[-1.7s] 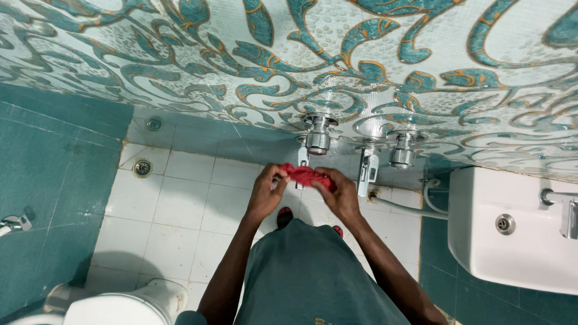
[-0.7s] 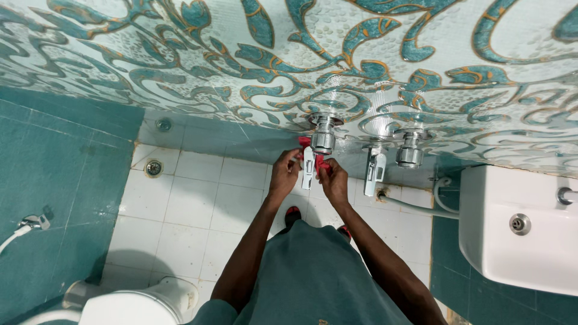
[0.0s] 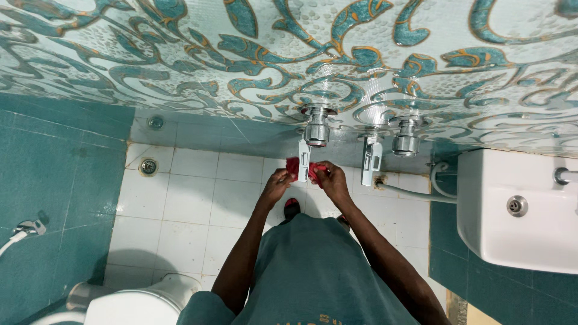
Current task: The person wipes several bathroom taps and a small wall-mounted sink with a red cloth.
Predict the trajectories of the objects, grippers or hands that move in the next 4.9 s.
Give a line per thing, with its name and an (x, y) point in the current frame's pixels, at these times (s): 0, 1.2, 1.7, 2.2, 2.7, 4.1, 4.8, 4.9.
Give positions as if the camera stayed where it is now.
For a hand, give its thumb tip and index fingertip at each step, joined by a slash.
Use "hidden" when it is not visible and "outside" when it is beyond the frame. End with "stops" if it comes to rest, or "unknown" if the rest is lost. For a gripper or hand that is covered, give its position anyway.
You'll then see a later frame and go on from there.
red cloth: (305, 170) (344, 197) (399, 128) (379, 123) (356, 152) (305, 141) (326, 160) (318, 146)
left hand: (294, 177)/(294, 177) (328, 214)/(326, 213) (385, 139)/(374, 145) (362, 133)/(367, 135) (346, 159)/(348, 138) (288, 147)/(283, 128) (312, 164)/(312, 150) (307, 151)/(304, 136)
right hand: (317, 170)/(314, 168) (361, 196)/(356, 190) (422, 139)/(427, 132) (402, 132)/(401, 127) (362, 158)/(362, 152) (322, 154)/(320, 134) (336, 163)/(339, 150) (328, 155)/(336, 144)

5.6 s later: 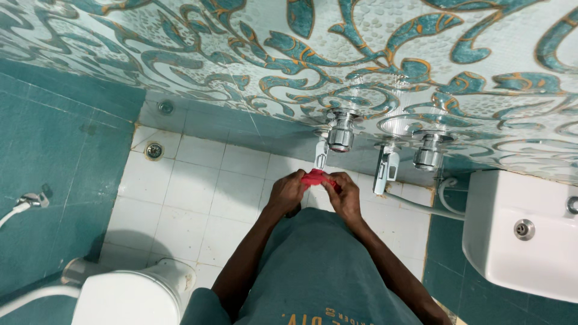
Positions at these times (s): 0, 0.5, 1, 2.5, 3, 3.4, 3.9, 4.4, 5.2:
red cloth: (316, 178) (314, 170) (325, 166) (350, 190) (365, 169) (346, 182) (341, 153) (327, 137) (328, 153)
left hand: (304, 181)/(303, 177) (302, 169)/(305, 160) (307, 167)/(305, 156) (339, 200)/(339, 179) (352, 161)/(354, 154) (337, 175)/(339, 172) (327, 147)/(324, 141) (308, 131)/(308, 126) (303, 148)/(304, 139)
right hand: (323, 180)/(326, 173) (320, 175)/(323, 169) (339, 172)/(341, 165) (358, 196)/(357, 190) (373, 170)/(372, 168) (355, 185)/(355, 183) (354, 160)/(361, 148) (334, 138)/(333, 140) (323, 157)/(323, 153)

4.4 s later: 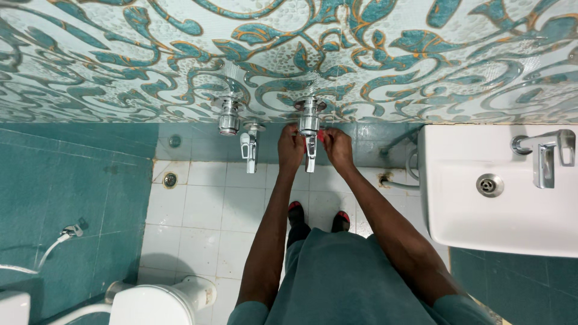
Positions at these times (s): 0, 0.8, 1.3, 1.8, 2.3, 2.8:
red cloth: (319, 136) (321, 150) (317, 162) (332, 198) (443, 252) (482, 313)
left hand: (299, 133)/(298, 128) (295, 149)/(297, 141) (292, 156)/(296, 148) (268, 180)/(279, 177) (351, 217)/(356, 214) (421, 225)/(425, 216)
right hand: (326, 136)/(326, 138) (316, 155)/(316, 151) (312, 170)/(319, 163) (349, 203)/(345, 200) (464, 262)/(460, 245) outside/(507, 320)

